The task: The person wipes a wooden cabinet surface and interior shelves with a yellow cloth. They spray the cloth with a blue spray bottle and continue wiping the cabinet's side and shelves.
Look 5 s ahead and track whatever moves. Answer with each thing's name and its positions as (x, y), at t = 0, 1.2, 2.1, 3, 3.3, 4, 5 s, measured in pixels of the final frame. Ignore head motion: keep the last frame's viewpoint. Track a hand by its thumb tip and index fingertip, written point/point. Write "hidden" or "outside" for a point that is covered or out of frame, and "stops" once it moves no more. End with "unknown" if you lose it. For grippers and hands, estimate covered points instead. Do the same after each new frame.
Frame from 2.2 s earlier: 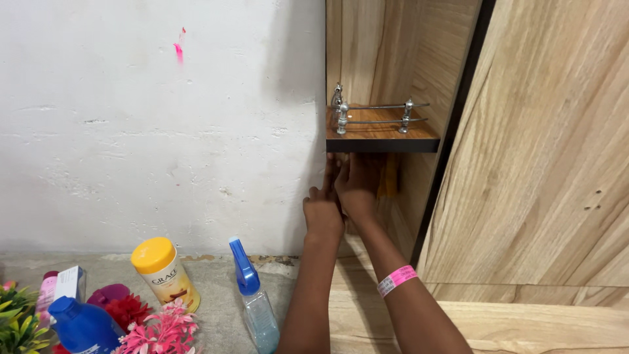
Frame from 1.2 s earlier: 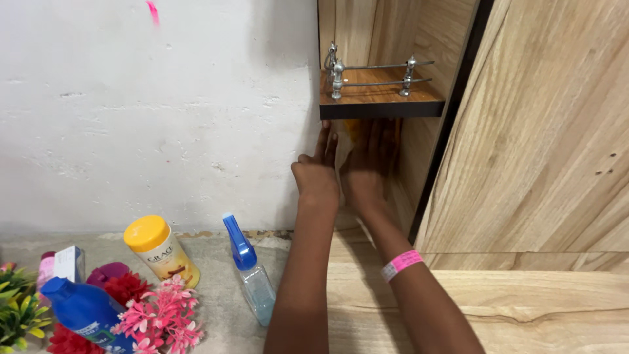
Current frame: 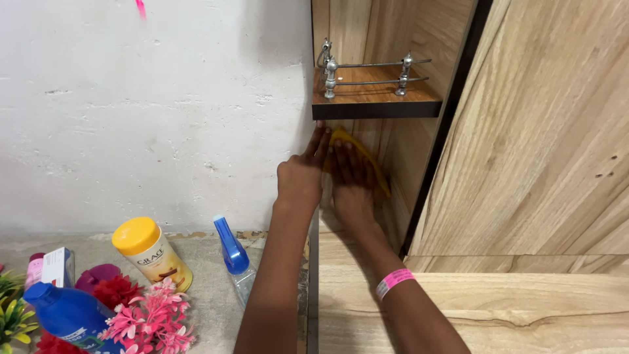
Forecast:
yellow cloth: (356, 155) (366, 177) (326, 194) (361, 177) (331, 173) (317, 175) (330, 158)
left hand: (305, 174)/(325, 128) (351, 197)/(334, 178) (314, 197)/(310, 183) (321, 190)/(318, 184) (320, 191)/(316, 185) (308, 189)/(308, 186) (351, 205)/(321, 180)
right hand: (334, 181)/(335, 147) (344, 203)/(363, 176) (325, 219)/(322, 203) (348, 191)/(366, 169) (326, 203)/(322, 186) (312, 210)/(306, 185) (335, 169)/(336, 146)

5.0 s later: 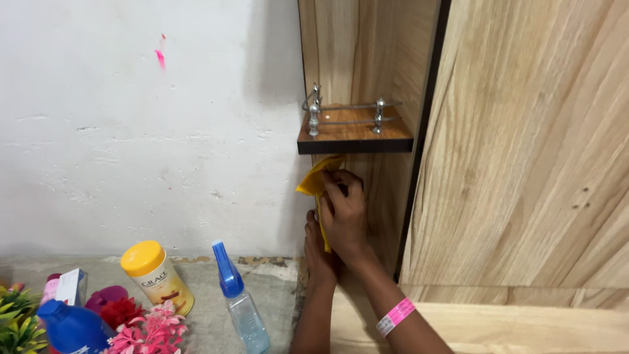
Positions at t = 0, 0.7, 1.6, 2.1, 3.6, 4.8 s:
yellow cloth: (318, 184) (364, 143) (349, 143) (316, 140) (313, 159) (338, 159)
left hand: (345, 228)/(316, 205) (337, 236)/(315, 209) (321, 198)/(307, 190) (267, 166)/(294, 144) (265, 178)/(303, 144) (287, 157)/(282, 130)
right hand: (324, 194)/(323, 173) (377, 162)/(374, 134) (362, 162)/(358, 143) (323, 160)/(308, 133) (289, 118)/(295, 118) (357, 125)/(357, 110)

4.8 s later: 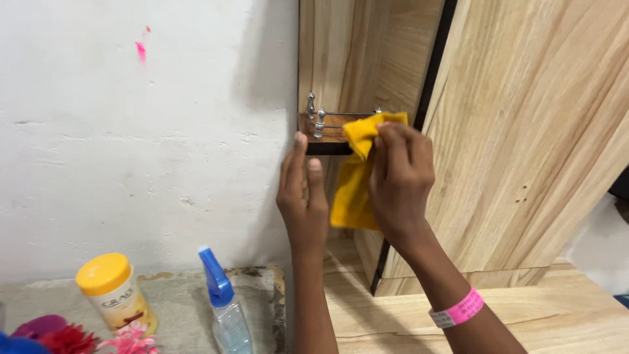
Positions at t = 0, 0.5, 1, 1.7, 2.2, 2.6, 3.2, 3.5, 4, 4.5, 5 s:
yellow cloth: (361, 167) (370, 154) (376, 148) (369, 156) (374, 145) (381, 170) outside outside (399, 11) (396, 25) (377, 63)
left hand: (313, 163)/(304, 138) (315, 187)/(321, 144) (323, 188)/(322, 136) (313, 168)/(321, 124) (317, 185)/(319, 141) (316, 249)/(318, 195) (330, 233)/(325, 160) (331, 229)/(326, 176) (326, 220)/(322, 183) (337, 107)/(331, 75) outside
right hand: (380, 138)/(382, 125) (386, 121)/(387, 107) (390, 137)/(391, 107) (381, 130)/(378, 115) (392, 133)/(386, 102) (402, 174)/(391, 139) outside outside outside outside (318, 34)/(334, 18)

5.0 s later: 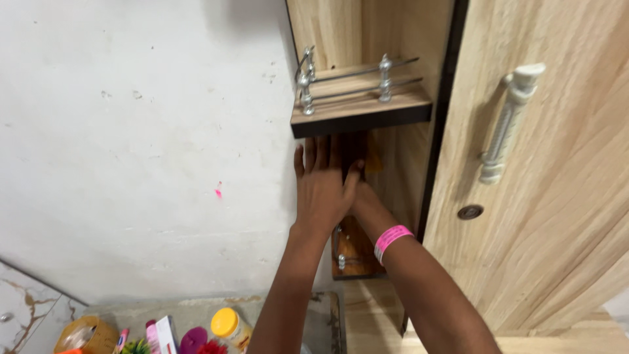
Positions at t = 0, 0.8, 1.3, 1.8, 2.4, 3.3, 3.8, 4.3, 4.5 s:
yellow cloth: (372, 160) (373, 160) (384, 176) (344, 184) (349, 194) (344, 210) (348, 231) (358, 256) (358, 248)
left hand: (358, 163)/(330, 132) (330, 156)/(322, 130) (331, 156)/(324, 139) (316, 160)/(316, 135) (320, 157)/(311, 132) (313, 158)/(308, 149) (317, 159)/(314, 152) (315, 154)/(312, 157) (320, 157)/(316, 159)
right hand: (321, 145)/(333, 125) (337, 141)/(356, 118) (341, 154)/(357, 134) (352, 156)/(355, 130) (357, 185)/(350, 174) (345, 195)/(340, 189) (362, 231)/(353, 229) (338, 239)/(337, 233) (338, 221)/(343, 219)

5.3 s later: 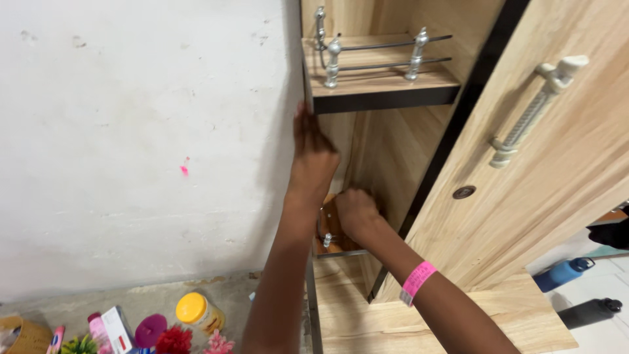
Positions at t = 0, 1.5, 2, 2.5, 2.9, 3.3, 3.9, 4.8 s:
yellow cloth: hidden (333, 177) (346, 148) (363, 155) (379, 161) (449, 138) (404, 119) (410, 91)
left hand: (312, 142)/(311, 125) (299, 188)/(303, 164) (335, 159)/(344, 121) (347, 173)/(358, 144) (355, 208)/(368, 148) (401, 212)/(422, 151) (352, 189)/(369, 136) (346, 180)/(349, 118)
right hand: (347, 212)/(345, 208) (331, 198)/(328, 195) (354, 132)/(354, 114) (356, 141)/(359, 126) (377, 162)/(388, 134) (438, 172)/(456, 135) (393, 165)/(385, 125) (372, 155)/(385, 96)

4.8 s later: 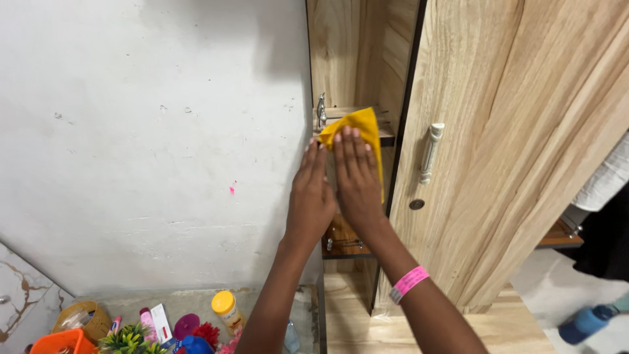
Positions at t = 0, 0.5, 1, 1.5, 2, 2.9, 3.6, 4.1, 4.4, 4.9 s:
yellow cloth: (356, 133) (340, 134) (354, 126) (359, 141) (353, 143) (350, 9) outside outside outside (342, 14)
left hand: (321, 184)/(321, 148) (300, 184)/(303, 157) (313, 179)/(314, 157) (323, 166)/(317, 145) (325, 156)/(326, 135) (307, 119)/(297, 101) (358, 45)/(336, 15) (369, 12)/outside (378, 19)/outside (372, 47)/outside
right hand: (340, 171)/(340, 136) (333, 171)/(324, 139) (346, 156)/(338, 119) (354, 144)/(339, 122) (364, 114)/(365, 107) outside (321, 29)/outside outside (313, 4)/outside (317, 38)/(320, 2)

